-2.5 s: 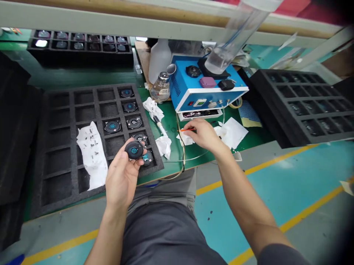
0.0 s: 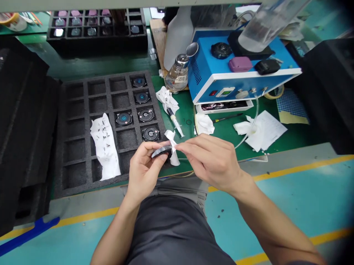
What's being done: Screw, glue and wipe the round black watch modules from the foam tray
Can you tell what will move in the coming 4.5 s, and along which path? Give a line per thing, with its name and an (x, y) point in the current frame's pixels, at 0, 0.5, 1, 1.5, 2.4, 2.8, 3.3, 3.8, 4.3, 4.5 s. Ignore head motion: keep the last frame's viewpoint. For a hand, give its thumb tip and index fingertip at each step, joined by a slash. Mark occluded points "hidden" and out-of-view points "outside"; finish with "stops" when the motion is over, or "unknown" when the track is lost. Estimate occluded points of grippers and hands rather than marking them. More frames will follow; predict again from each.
round black watch module: (162, 152) (162, 151) (162, 152) (163, 153) (161, 155) (159, 158) (161, 158) (161, 158) (161, 159) (160, 162)
white wiping cloth: (173, 147) (173, 147) (173, 147) (174, 147) (174, 154) (168, 158) stops
left hand: (169, 154)/(163, 149) (168, 153)/(163, 150) (168, 155)/(164, 152) (168, 156)/(165, 152) (168, 158)/(165, 153) (167, 160)/(169, 154) (168, 159)/(172, 152) (167, 159)/(173, 152) stops
right hand: (188, 150)/(174, 149) (188, 149)/(176, 149) (187, 148)/(175, 148) (188, 147)/(175, 147) (191, 152)/(179, 153) (184, 156)/(170, 158) (184, 156)/(173, 157) (185, 156)/(173, 157) (181, 157)/(170, 158) (175, 162)/(165, 163)

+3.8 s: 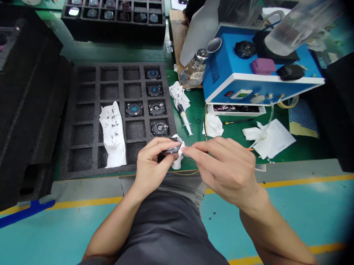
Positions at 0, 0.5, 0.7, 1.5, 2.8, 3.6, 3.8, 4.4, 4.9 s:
round black watch module: (171, 151) (170, 151) (169, 154) (162, 143) (171, 150) (171, 151) (169, 150) (172, 149) (166, 148)
thin orange stick: (250, 149) (244, 147) (240, 149) hidden (258, 153) (254, 151) (250, 150) hidden hidden
white wiping cloth: (178, 152) (178, 152) (179, 153) (192, 144) (180, 151) (181, 153) (179, 154) (182, 154) (184, 147)
left hand: (177, 153)/(184, 145) (176, 153)/(185, 145) (177, 153)/(185, 147) (170, 147)/(166, 135) (179, 155)/(175, 148) (180, 156)/(179, 148) (178, 155)/(178, 148) (179, 155)/(168, 149) (172, 152)/(161, 147)
right hand: (196, 151)/(184, 151) (192, 152)/(181, 151) (186, 156)/(176, 156) (213, 147)/(206, 144) (198, 152)/(185, 152) (195, 153)/(182, 151) (194, 153)/(181, 152) (208, 155)/(194, 154) (210, 152)/(199, 150)

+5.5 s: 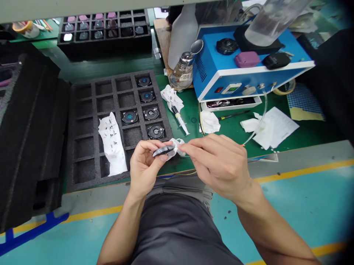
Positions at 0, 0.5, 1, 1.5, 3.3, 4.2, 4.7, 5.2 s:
round black watch module: (163, 151) (164, 150) (158, 144) (156, 141) hidden hidden hidden hidden
thin orange stick: hidden hidden hidden (217, 119) (227, 130) stops
white wiping cloth: (176, 147) (176, 148) (185, 137) (180, 129) stops
left hand: (167, 155)/(159, 152) (168, 155)/(160, 152) (161, 146)/(151, 141) (150, 144)/(150, 136) (190, 150)/(183, 143) (131, 141)/(131, 133) (130, 80)/(131, 84) (143, 81)/(139, 72)
right hand: (191, 148)/(181, 149) (191, 148)/(181, 148) (209, 132)/(197, 128) (221, 125)/(214, 121) unknown

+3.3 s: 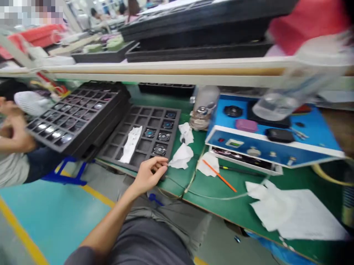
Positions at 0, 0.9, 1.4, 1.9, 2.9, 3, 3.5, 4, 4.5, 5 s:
round black watch module: (171, 115) (171, 115) (171, 115) (170, 112) (150, 147) (149, 144) (147, 145) (149, 146) (154, 149) (153, 149)
white wiping cloth: (181, 156) (181, 156) (181, 156) (181, 156) (179, 157) (179, 157) (173, 168) stops
glue syringe: (184, 140) (184, 140) (184, 140) (184, 140) (184, 140) (184, 140) (184, 140) (189, 140) (183, 129) (178, 122)
left hand: (168, 167)/(167, 161) (141, 145)/(143, 141) (160, 111)/(161, 113) (170, 113)/(170, 107) (151, 147)/(149, 144) (150, 145)/(148, 141) (147, 144)/(146, 141) (148, 146)/(146, 144) (154, 149)/(151, 146) (155, 151)/(153, 146)

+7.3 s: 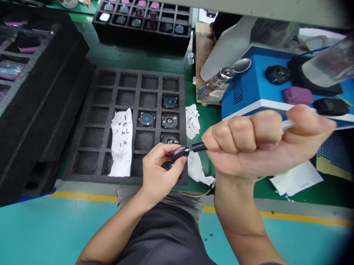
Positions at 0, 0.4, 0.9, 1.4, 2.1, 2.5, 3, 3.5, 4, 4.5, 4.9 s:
glue syringe: (243, 135) (246, 133) (248, 133) (254, 133) (260, 133) (248, 135) (249, 135) (252, 135) (254, 134) (257, 134) (260, 134)
right hand: outside/(265, 144) (344, 107)/(267, 144) outside/(272, 142) outside/(275, 143) outside/(277, 141) (342, 103)/(266, 145) (310, 108)/(270, 144) (321, 109)/(273, 144) (321, 105)/(278, 143) (327, 106)/(280, 142) (331, 101)/(283, 142)

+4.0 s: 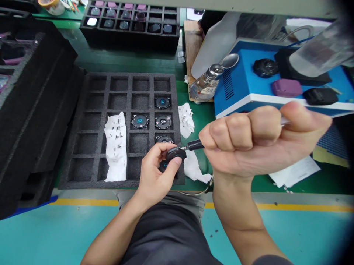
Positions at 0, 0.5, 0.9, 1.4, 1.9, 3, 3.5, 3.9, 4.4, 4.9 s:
glue syringe: (239, 132) (241, 132) (243, 132) (246, 133) (248, 131) (231, 135) (234, 134) (234, 135) (237, 132) (238, 132)
left hand: (179, 157)/(177, 149) (179, 157)/(175, 150) (178, 157)/(173, 151) (178, 157)/(170, 151) (178, 156)/(168, 150) (179, 158)/(176, 148) stops
right hand: (294, 101)/(265, 139) (301, 102)/(267, 138) (304, 97)/(269, 138) (308, 94)/(273, 138) (314, 94)/(272, 137) (284, 104)/(258, 141) (287, 103)/(261, 138) (285, 104)/(259, 141) (298, 102)/(260, 135) (306, 95)/(258, 135)

